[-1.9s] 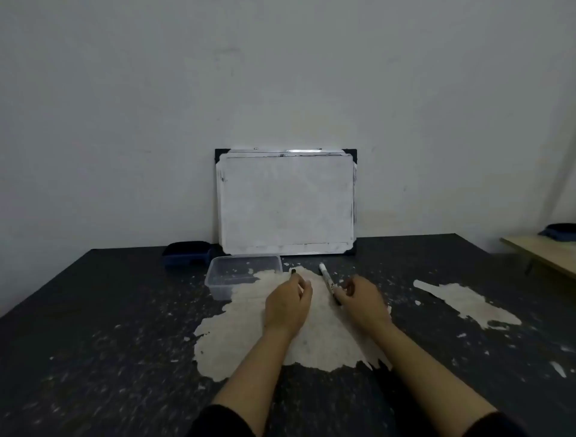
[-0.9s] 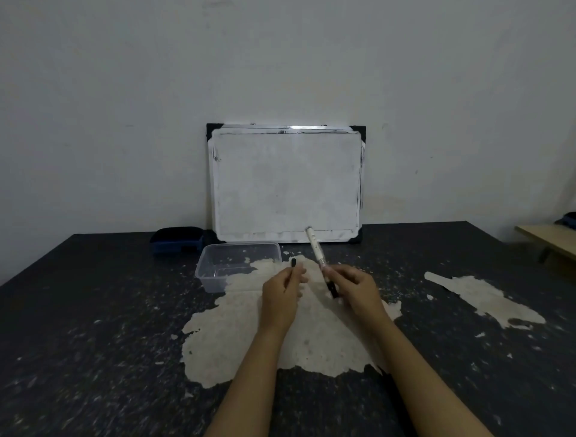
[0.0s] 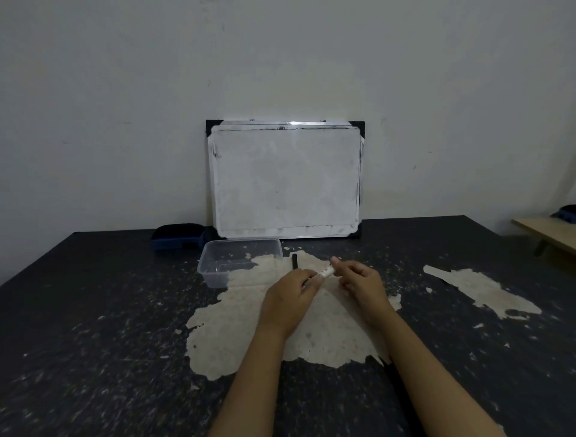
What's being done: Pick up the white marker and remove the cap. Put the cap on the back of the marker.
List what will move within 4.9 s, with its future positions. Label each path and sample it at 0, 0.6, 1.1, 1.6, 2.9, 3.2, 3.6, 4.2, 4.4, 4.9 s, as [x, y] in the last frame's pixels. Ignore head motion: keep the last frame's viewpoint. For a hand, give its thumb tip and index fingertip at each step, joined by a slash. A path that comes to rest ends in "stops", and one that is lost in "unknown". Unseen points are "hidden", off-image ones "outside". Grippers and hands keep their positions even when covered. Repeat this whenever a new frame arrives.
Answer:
white marker: [311, 282] [313, 284] [315, 284] [311, 291] [287, 301] [294, 291] [299, 282] [314, 261] [327, 256] [340, 256]
small marker end cap: [332, 268] [332, 272] [332, 278] [331, 279] [326, 267] [334, 269] [338, 281] stops
left hand: [322, 273]/[322, 274] [317, 275]/[326, 290] [317, 276]/[318, 291] [312, 277]/[320, 291] [309, 280]/[302, 296] [299, 261]/[309, 275] [297, 251]/[310, 255] [301, 255]/[303, 252] [305, 258]/[312, 259] [314, 277]/[324, 278]
right hand: [334, 259]/[330, 269] [333, 264]/[330, 272] [331, 266]/[335, 287] [332, 260]/[340, 289] [332, 251]/[332, 273] [338, 262]/[338, 277] [335, 284]/[342, 282] [324, 265]/[321, 259] [338, 251]/[333, 253] [342, 248]/[341, 247]

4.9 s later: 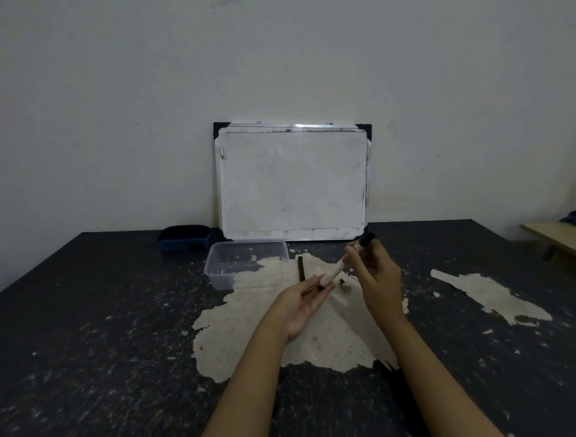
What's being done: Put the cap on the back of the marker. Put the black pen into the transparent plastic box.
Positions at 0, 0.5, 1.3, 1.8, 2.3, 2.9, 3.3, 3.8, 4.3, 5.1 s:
white marker: [347, 259] [371, 257] [368, 256] [332, 254] [315, 259] [315, 260] [303, 266] [280, 273] [285, 277] [293, 274]
black ink cartridge: [321, 287] [330, 283] [323, 255] [258, 234] [253, 254] [252, 258] [249, 268] stops
black ink cartridge: [301, 269] [301, 269] [301, 269] [301, 269] [301, 269] [301, 269] [301, 269] [301, 269] [301, 263] [330, 246]
left hand: [320, 280]/[331, 281] [325, 286]/[333, 284] [315, 270]/[321, 267] [265, 249]/[262, 244] [255, 261]/[231, 259] [246, 258]/[236, 259] [303, 253]/[305, 261] [279, 259]/[282, 264] [284, 262]/[286, 268] [296, 268]/[299, 271]
right hand: [350, 251]/[348, 250] [384, 244]/[376, 252] [371, 253]/[366, 256] [336, 260]/[325, 257] [322, 266]/[309, 266] [321, 267]/[309, 267] [311, 272]/[300, 272] [297, 278]/[311, 276] [316, 274]/[320, 277] [345, 249]/[348, 247]

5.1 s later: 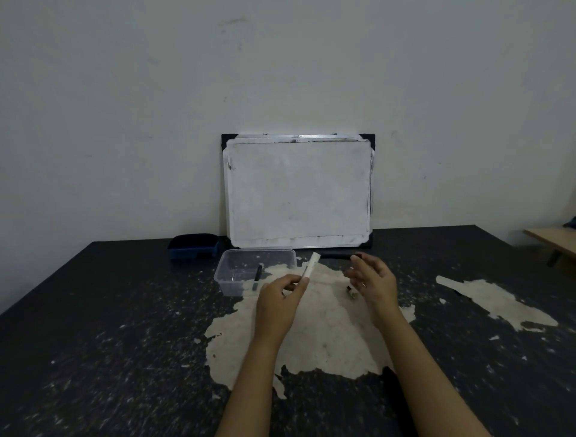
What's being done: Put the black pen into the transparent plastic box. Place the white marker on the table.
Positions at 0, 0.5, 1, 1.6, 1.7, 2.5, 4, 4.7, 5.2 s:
white marker: [301, 282] [297, 281] [300, 283] [311, 285] [313, 285] [312, 283] [312, 285] [311, 292] [312, 290]
small marker end cap: [352, 292] [352, 292] [352, 292] [352, 292] [352, 292] [352, 291] [338, 266] [333, 273] [333, 280]
left hand: [305, 276]/[308, 279] [300, 275]/[305, 274] [302, 278]/[308, 278] [312, 280]/[319, 283] [313, 278]/[323, 280] [310, 275]/[323, 272] [311, 281]/[318, 283] [307, 279]/[316, 302] [312, 284]/[306, 307]
right hand: [352, 257]/[355, 255] [356, 253]/[359, 249] [360, 254]/[362, 250] [341, 259]/[338, 255] [343, 256]/[336, 254] [346, 297]/[355, 290] [343, 269]/[335, 258] [334, 266]/[335, 276] [332, 269]/[332, 289]

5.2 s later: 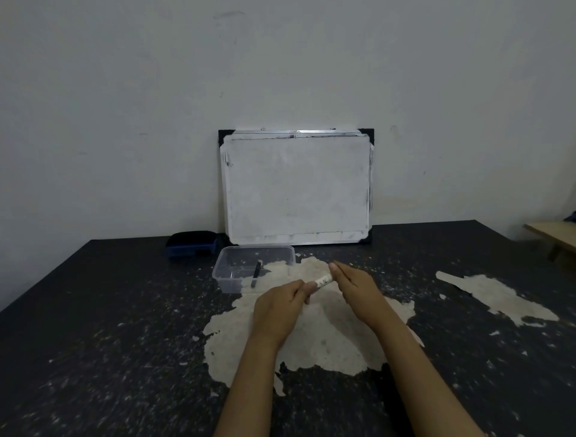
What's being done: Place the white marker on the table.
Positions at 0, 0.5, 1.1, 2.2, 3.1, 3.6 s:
white marker: [311, 287] [317, 282] [324, 283] [337, 276] stops
small marker end cap: [332, 277] [337, 264] [334, 263] [339, 246] [332, 257] [334, 257]
left hand: [311, 281]/[305, 303] [318, 272]/[316, 300] [321, 271]/[331, 297] [343, 281]/[331, 277] [348, 294]/[333, 278] [349, 295]/[333, 280]
right hand: [331, 265]/[331, 285] [340, 254]/[337, 279] [335, 258]/[332, 271] [337, 260]/[337, 260] [331, 266]/[336, 269] [348, 268]/[348, 276]

